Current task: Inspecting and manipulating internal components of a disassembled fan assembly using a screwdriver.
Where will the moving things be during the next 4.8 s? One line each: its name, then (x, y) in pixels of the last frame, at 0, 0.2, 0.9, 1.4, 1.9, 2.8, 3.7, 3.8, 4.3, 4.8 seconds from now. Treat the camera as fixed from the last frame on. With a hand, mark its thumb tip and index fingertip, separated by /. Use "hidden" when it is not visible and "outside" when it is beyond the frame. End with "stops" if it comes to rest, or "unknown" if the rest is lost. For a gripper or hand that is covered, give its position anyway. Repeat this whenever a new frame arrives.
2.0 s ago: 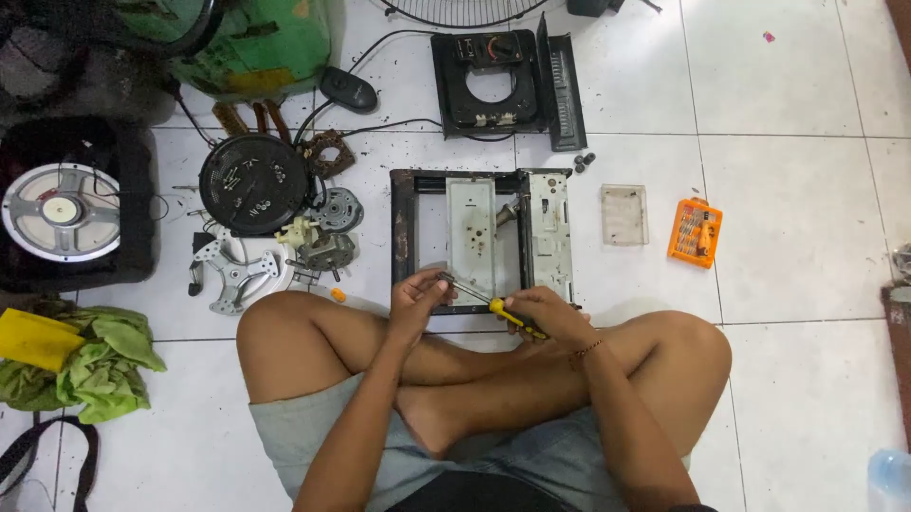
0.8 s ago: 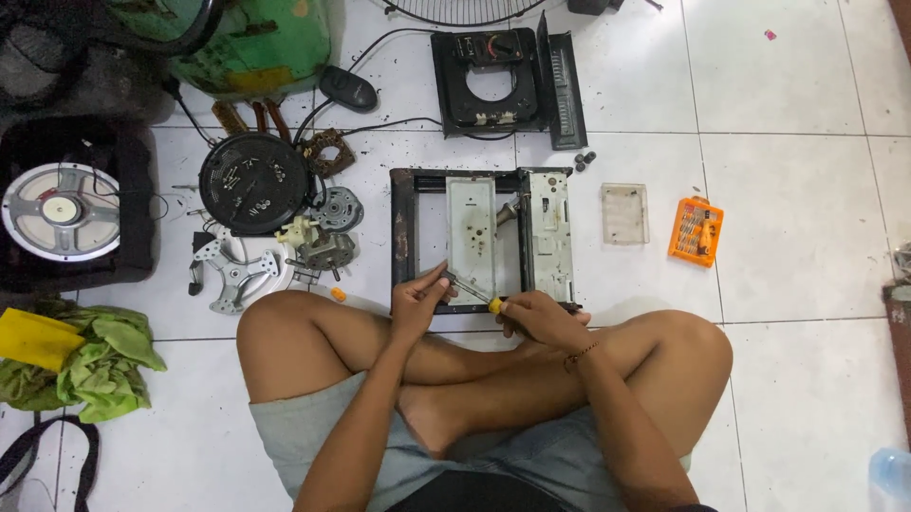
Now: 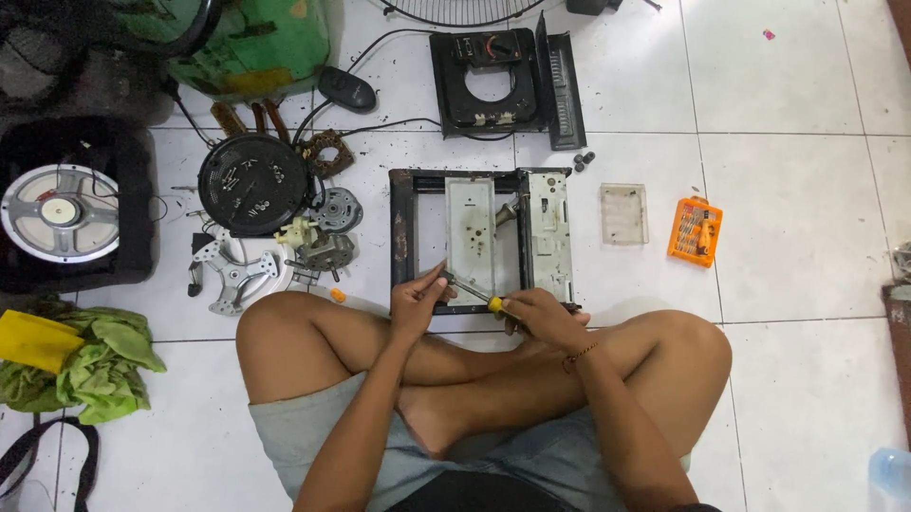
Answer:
yellow and black screwdriver: (497, 303) (496, 301) (493, 295) (494, 295) (495, 295) (591, 270) (591, 286) stops
small black rubber foot: (446, 276) (445, 276) (436, 272) (436, 272) (436, 273) (445, 279) (500, 252) (540, 215) (596, 168) (593, 166)
left hand: (444, 280)/(442, 263) (442, 280)/(440, 263) (435, 278)/(430, 270) (436, 278)/(431, 276) (430, 273)/(426, 273) (437, 280)/(441, 272) (441, 282)/(442, 277) (424, 277)/(419, 269) (417, 271)/(395, 255) (421, 269)/(390, 246)
right hand: (504, 301)/(504, 319) (498, 313)/(503, 303) (494, 307)/(504, 292) (501, 306)/(511, 298) (500, 309)/(507, 290) (597, 283)/(607, 282) (510, 264)/(502, 248) (546, 227)/(540, 214) (594, 177)/(599, 169) (603, 176)/(607, 169)

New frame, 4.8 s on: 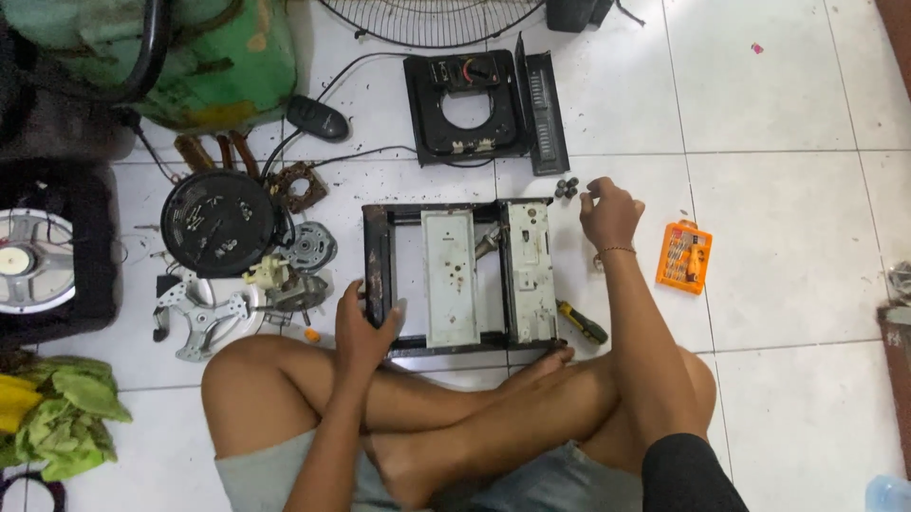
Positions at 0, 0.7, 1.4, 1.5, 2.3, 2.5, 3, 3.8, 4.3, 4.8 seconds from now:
yellow and black screwdriver: (572, 314) (568, 302) (564, 289) (570, 276) (564, 298) (543, 270) (559, 209) (532, 209) (528, 199) (522, 197)
black and grey metal chassis: (458, 277) (439, 275) (432, 281) stops
left hand: (394, 305)/(360, 279) (368, 295)/(343, 276) (413, 326)/(407, 300) (410, 319)/(398, 291) (431, 325)/(409, 293) (436, 327)/(408, 292) (468, 325)/(442, 276) stops
right hand: (586, 197)/(590, 190) (524, 270)/(532, 269) (575, 309)/(594, 316) (585, 294)/(605, 299) (605, 287)/(624, 266) (564, 257)/(588, 233) (581, 196)/(601, 172) (525, 189)/(554, 202) (540, 196)/(537, 184) (530, 193)/(528, 173)

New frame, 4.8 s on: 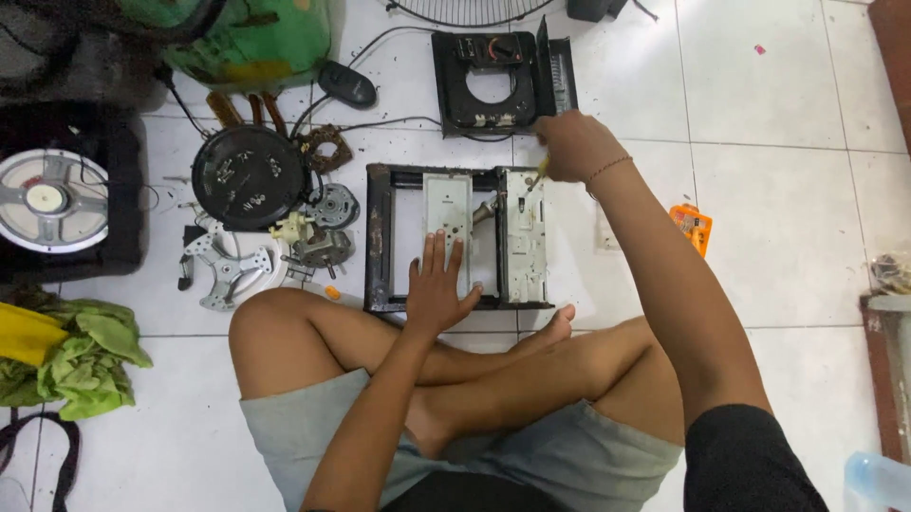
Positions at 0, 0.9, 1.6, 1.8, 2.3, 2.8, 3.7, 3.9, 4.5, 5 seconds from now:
yellow and black screwdriver: (544, 166) (549, 166) (552, 174) (550, 173) (549, 172) (553, 175) (481, 216) (481, 217) (482, 216) (462, 224)
right hand: (550, 164)/(548, 146) (547, 170)/(549, 155) (547, 154)/(574, 162) (550, 167)/(569, 154) (548, 170)/(562, 150) (561, 173)/(578, 165) (490, 220)/(498, 212) (492, 219)/(500, 213) (494, 217)/(502, 210) (467, 222)/(476, 209)

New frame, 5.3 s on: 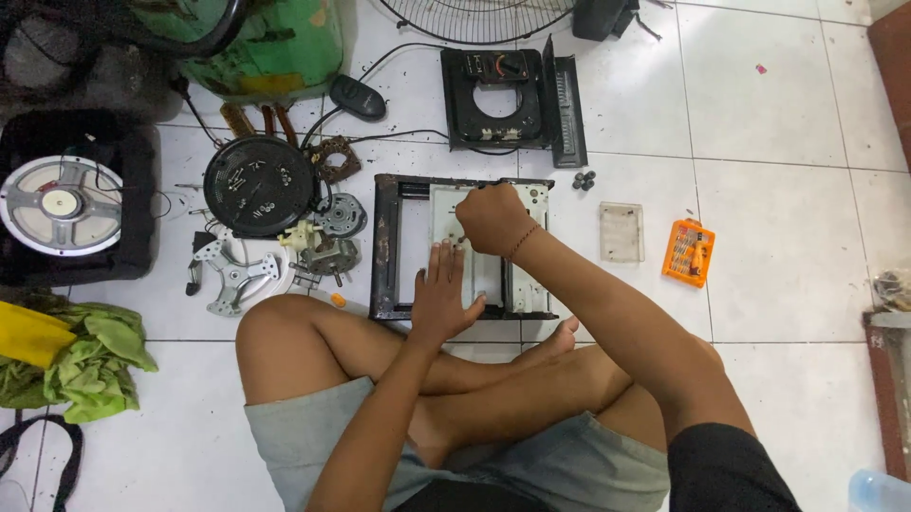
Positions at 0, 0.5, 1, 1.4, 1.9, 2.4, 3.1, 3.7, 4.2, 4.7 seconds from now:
left hand: (483, 296)/(460, 249) (485, 296)/(460, 250) (483, 295)/(459, 249) (484, 295)/(459, 249) (484, 296)/(459, 249) (483, 295)/(459, 248) (483, 295)/(459, 249) (484, 295)/(459, 247) (438, 250)/(414, 235) (460, 248)/(464, 236)

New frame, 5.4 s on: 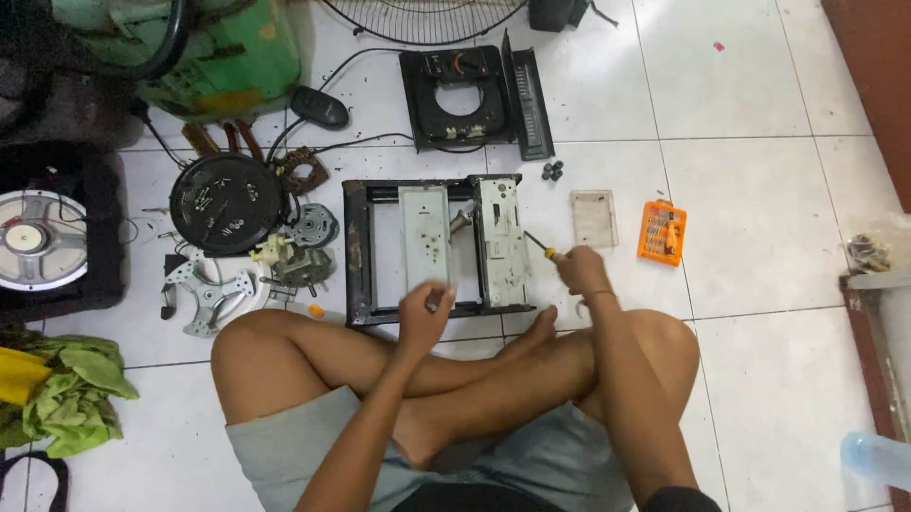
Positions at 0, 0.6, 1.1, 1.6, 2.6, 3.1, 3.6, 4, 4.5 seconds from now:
yellow and black screwdriver: (551, 253) (535, 274) stops
left hand: (451, 291)/(448, 293) (455, 310)/(453, 320) (450, 308)/(445, 321) (444, 310)/(450, 314) (446, 314)/(451, 310) stops
right hand: (558, 256)/(563, 267) (472, 298)/(467, 287) (458, 311)/(450, 306) (453, 306)/(452, 307) (588, 221)/(588, 218) (587, 221)/(587, 219) (534, 194)/(533, 200) (508, 196)/(506, 205) (506, 194)/(504, 204)

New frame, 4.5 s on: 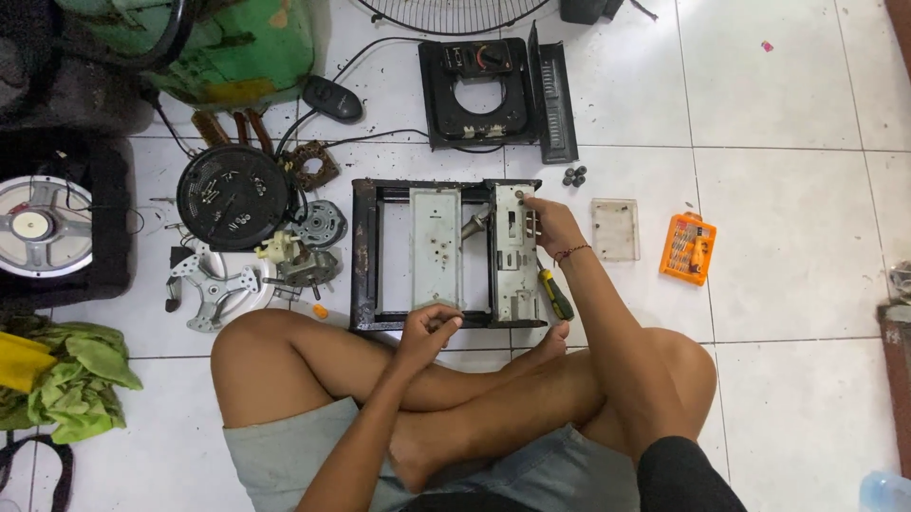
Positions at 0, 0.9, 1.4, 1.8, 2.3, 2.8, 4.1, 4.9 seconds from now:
left hand: (457, 324)/(460, 318) (460, 324)/(462, 319) (460, 324)/(462, 319) (460, 324)/(462, 318) (459, 324)/(462, 318) (457, 322)/(462, 318) (457, 330)/(434, 280) (440, 312)/(408, 268)
right hand: (525, 194)/(522, 203) (515, 202)/(521, 212) (510, 199)/(538, 200) (518, 207)/(525, 203) (557, 185)/(557, 178) (625, 223)/(617, 214) (539, 243)/(551, 238) (559, 299)/(574, 291)

